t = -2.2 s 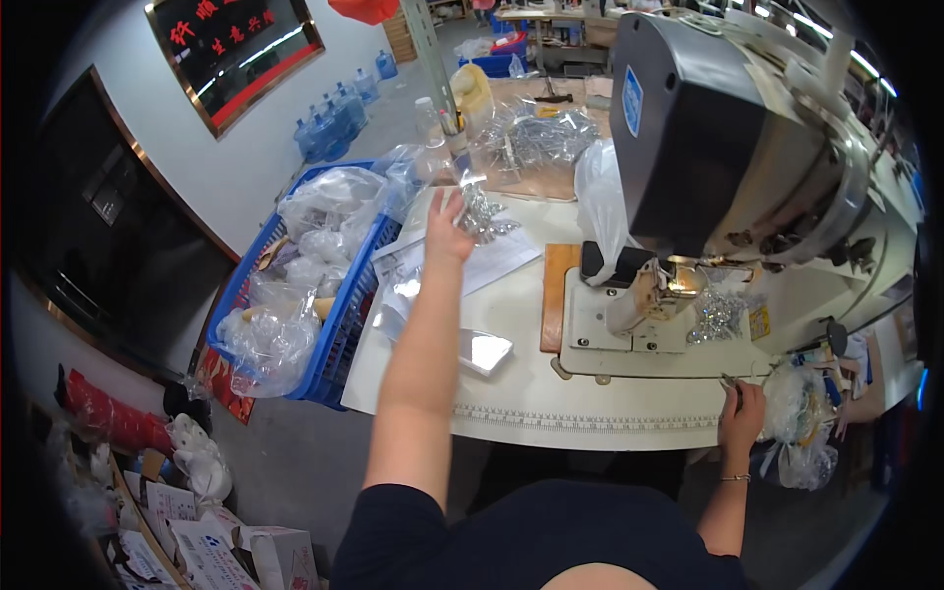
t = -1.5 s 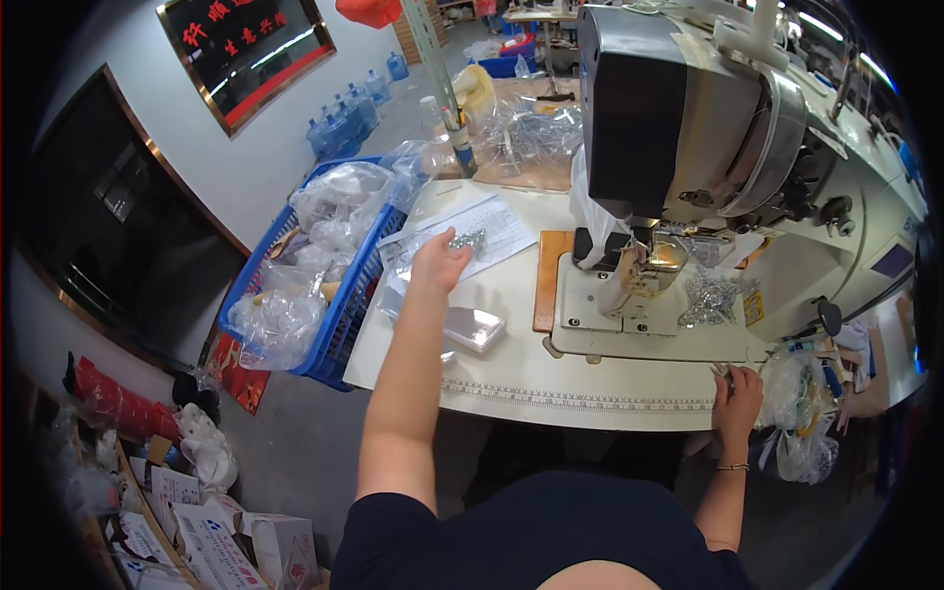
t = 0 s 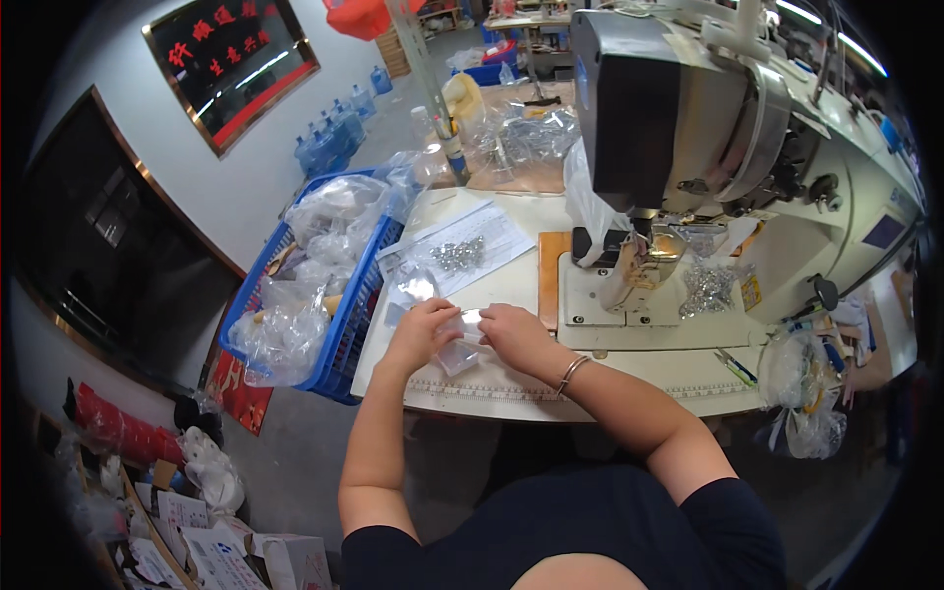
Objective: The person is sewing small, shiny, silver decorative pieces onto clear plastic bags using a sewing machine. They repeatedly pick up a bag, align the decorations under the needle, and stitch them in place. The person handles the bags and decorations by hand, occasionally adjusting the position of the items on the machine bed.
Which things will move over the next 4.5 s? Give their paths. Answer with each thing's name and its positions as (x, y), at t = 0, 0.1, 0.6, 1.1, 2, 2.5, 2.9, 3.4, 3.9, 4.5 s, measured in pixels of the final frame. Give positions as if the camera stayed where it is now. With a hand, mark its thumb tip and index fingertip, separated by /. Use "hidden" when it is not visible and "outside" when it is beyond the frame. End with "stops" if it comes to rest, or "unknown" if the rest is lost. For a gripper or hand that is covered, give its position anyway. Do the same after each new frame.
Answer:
stack of clear plastic cutouts: (456, 327) (458, 326) (460, 334) (500, 374) (628, 380) (643, 365) (630, 376) (633, 379) (642, 380) (664, 351)
silver rhinestone ornament: hidden hidden hidden hidden hidden hidden hidden (703, 293) (736, 302) (633, 396)
silver rhinestone ornament: hidden hidden hidden hidden hidden hidden hidden (691, 302) (699, 363) (699, 363)
left hand: (458, 332)/(458, 311) (458, 333)/(459, 312) (459, 322)/(458, 315) (499, 365)/(499, 362) (499, 326)/(508, 322) (647, 387)/(658, 365) (605, 374)/(612, 355) (617, 386)/(631, 355) (611, 365)/(612, 361) (607, 391)/(619, 382)
right hand: (486, 337)/(488, 334) (487, 335)/(490, 335) (483, 340)/(477, 312) (555, 392)/(543, 321) (635, 434)/(645, 369) (725, 302)/(733, 288) (703, 293)/(709, 270) (701, 298)/(718, 268) (732, 315)/(732, 287) (637, 409)/(643, 369)

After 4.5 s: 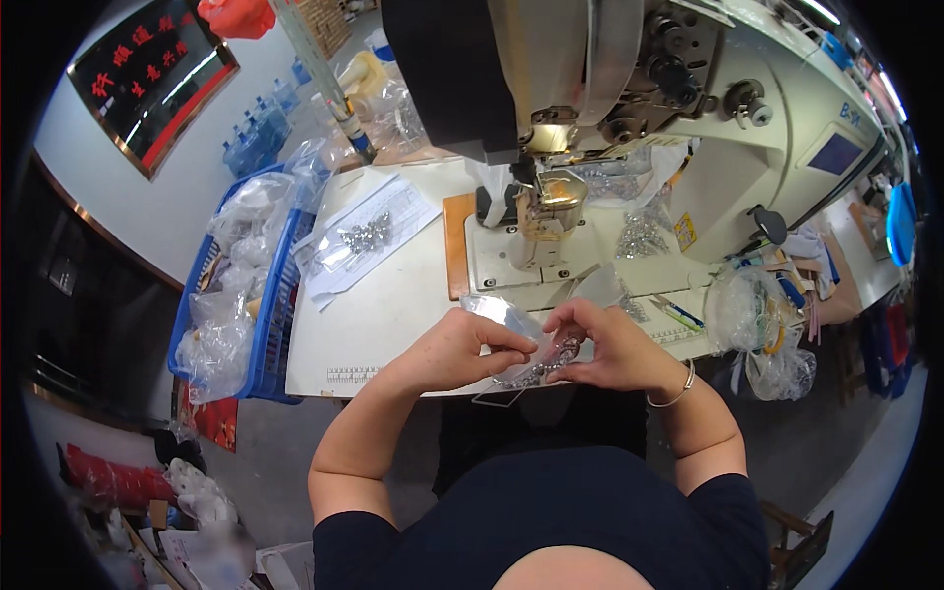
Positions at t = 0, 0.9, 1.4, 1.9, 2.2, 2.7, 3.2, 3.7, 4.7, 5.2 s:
single clear plastic cutout: (528, 345) (530, 351) (529, 351) (532, 352) (532, 352) (533, 354) (537, 357) (513, 331) (521, 325) (496, 314)
silver rhinestone ornament: (546, 361) (537, 342) (527, 343) (532, 342) (533, 341) (532, 342) (534, 344) (518, 321) (526, 315) (494, 309)
left hand: (517, 359)/(530, 347) (520, 359)/(511, 324) (515, 356)/(514, 350) (521, 353)/(516, 352) (523, 353)/(517, 353) (525, 354)/(515, 355) (526, 356)/(525, 348) (508, 327)/(503, 324) (516, 329)/(517, 319) (488, 324)/(482, 313)
right hand: (555, 374)/(552, 330) (552, 357)/(551, 354) (545, 354)/(544, 349) (547, 354)/(549, 348) (547, 355)/(549, 349) (548, 354)/(548, 352) (546, 358)/(548, 355) (544, 357)/(535, 320) (529, 320)/(537, 325) (529, 330)/(528, 323)

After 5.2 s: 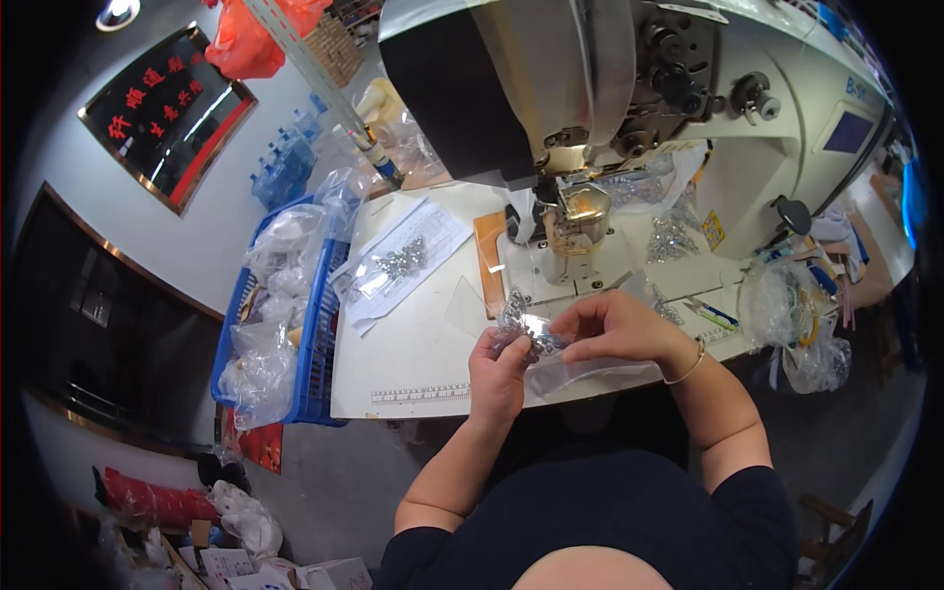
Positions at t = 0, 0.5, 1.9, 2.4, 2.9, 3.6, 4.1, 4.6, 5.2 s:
single clear plastic cutout: (531, 330) (531, 334) (538, 340) (548, 338) (554, 337) (544, 326) (547, 326) (548, 327) (544, 335)
silver rhinestone ornament: (528, 326) (525, 332) (535, 342) (561, 340) (563, 337) (549, 324) (551, 325) (552, 325) (547, 335)
left hand: (524, 341)/(518, 330) (519, 343)/(516, 332) (526, 360)/(533, 366) (545, 400)/(542, 364) (537, 357)/(534, 315) (547, 335)/(525, 308) (546, 334)/(523, 307) (540, 336)/(524, 308) (552, 342)/(528, 313)
right hand: (563, 344)/(562, 337) (568, 350)/(566, 326) (578, 375)/(552, 350) (596, 341)/(591, 327) (592, 336)/(591, 325) (596, 319)/(618, 282) (586, 322)/(595, 314) (580, 314)/(588, 305) (579, 328)/(588, 318)

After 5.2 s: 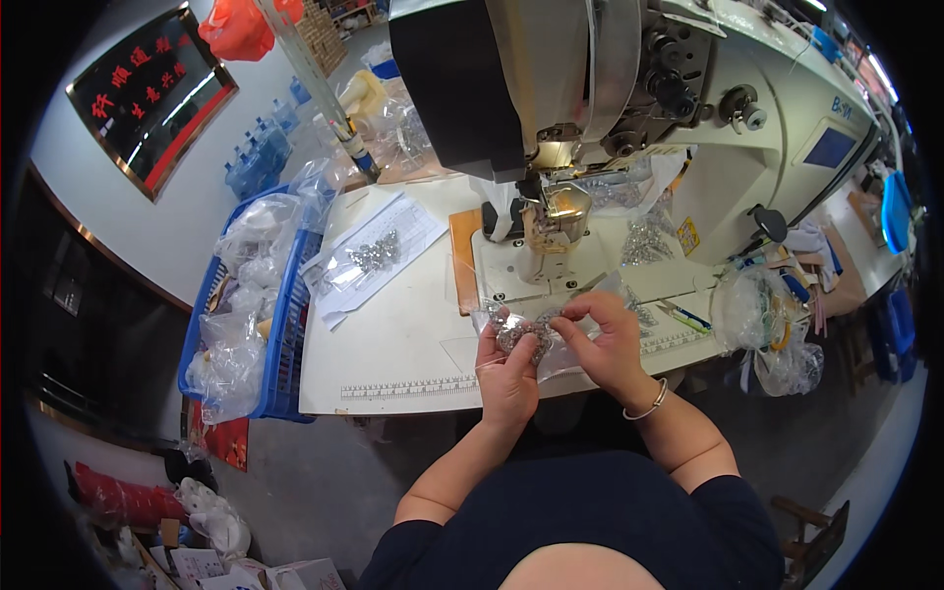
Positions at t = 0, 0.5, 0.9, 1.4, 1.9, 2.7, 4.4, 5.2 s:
single clear plastic cutout: (521, 332) (509, 331) (506, 333) (509, 335) (517, 339) (536, 303) (549, 332) (547, 328)
silver rhinestone ornament: (524, 332) (510, 339) (508, 336) (511, 336) (520, 342) (537, 300) (548, 329) (546, 325)
left hand: (528, 339)/(505, 310) (517, 354)/(491, 331) (511, 346)/(489, 325) (505, 342)/(488, 319) (515, 341)/(506, 318) (530, 326)/(524, 267) (530, 334)/(548, 321) (534, 339)/(547, 316)
right hand: (557, 326)/(566, 316) (557, 353)/(565, 338) (551, 353)/(542, 335) (576, 326)/(559, 311) (567, 359)/(553, 345) (566, 310)/(561, 310) (573, 334)/(573, 331) (569, 330)/(571, 307)

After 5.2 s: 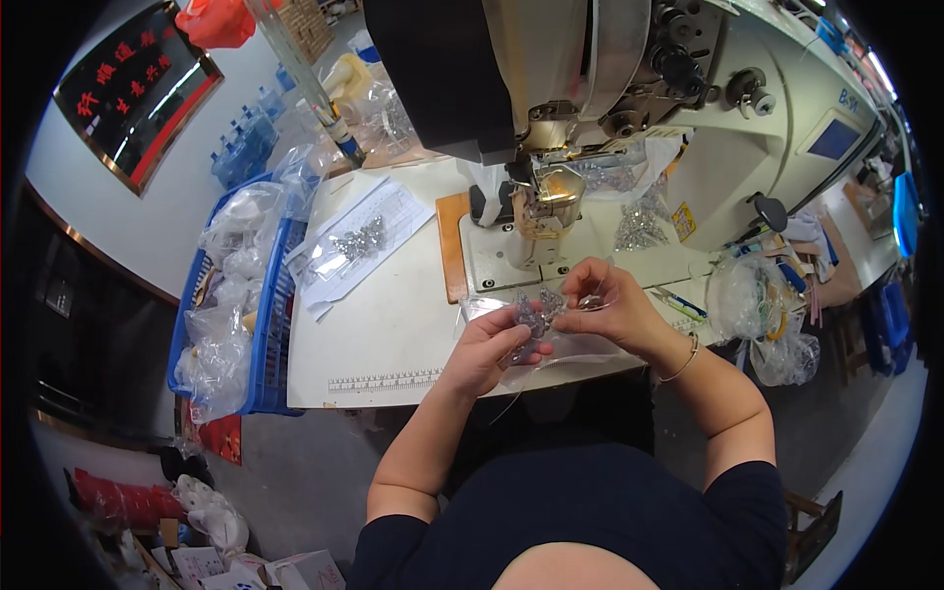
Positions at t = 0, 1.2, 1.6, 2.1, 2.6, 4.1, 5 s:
single clear plastic cutout: (538, 317) (536, 325) (536, 326) (530, 325) (531, 331) (521, 313) (527, 286)
silver rhinestone ornament: (537, 314) (536, 321) (536, 322) (530, 319) (531, 329) (521, 308) (527, 285)
left hand: (525, 329)/(538, 304) (518, 337)/(535, 313) (517, 338)/(535, 313) (529, 337)/(525, 321) (523, 336)/(520, 326) (523, 313)/(517, 309) (511, 296)/(513, 276)
right hand: (561, 320)/(563, 295) (556, 325)/(560, 327) (553, 326)/(561, 327) (544, 328)/(553, 331) (549, 311)/(552, 320) (536, 321)/(546, 308) (548, 280)/(553, 278)

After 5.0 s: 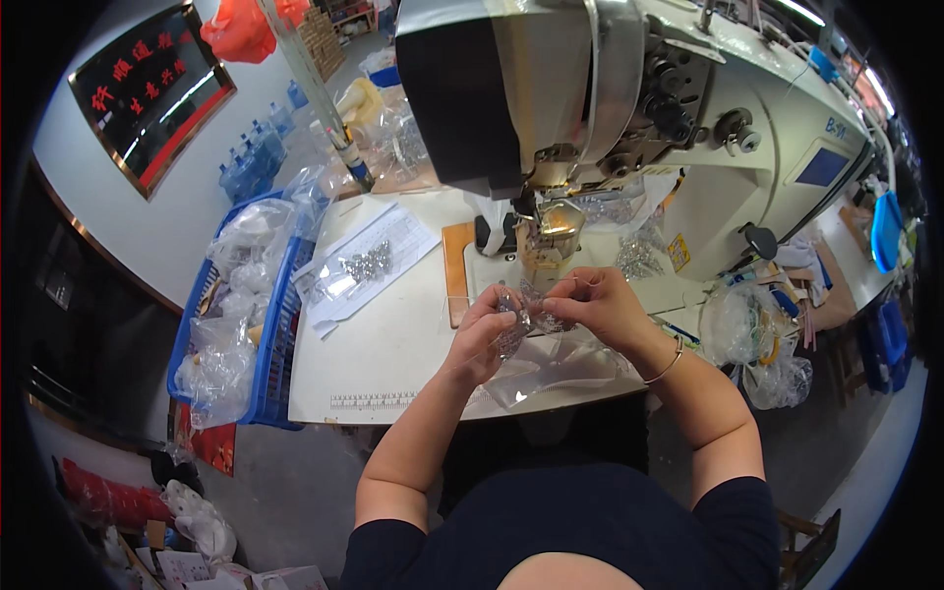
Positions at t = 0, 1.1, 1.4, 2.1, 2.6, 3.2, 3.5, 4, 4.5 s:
single clear plastic cutout: (528, 313) (533, 241) (530, 239) (532, 239) (531, 239) (514, 322) (508, 331) (521, 339) (529, 336)
silver rhinestone ornament: (528, 311) (541, 242) (538, 239) (539, 240) (538, 240) (511, 319) (508, 328) (524, 339) (530, 335)
left hand: (513, 321)/(514, 303) (518, 224)/(525, 223) (507, 219)/(514, 217) (503, 222)/(508, 214) (503, 222)/(508, 216) (513, 336)/(508, 310) (502, 336)/(495, 314) (521, 346)/(516, 322) (524, 365)/(521, 314)
right hand: (548, 307)/(552, 305) (562, 220)/(569, 223) (554, 216)/(558, 209) (551, 217)/(554, 204) (553, 224)/(555, 217) (544, 323)/(545, 323) (540, 338)/(539, 323) (537, 316)/(533, 312) (552, 320)/(547, 320)

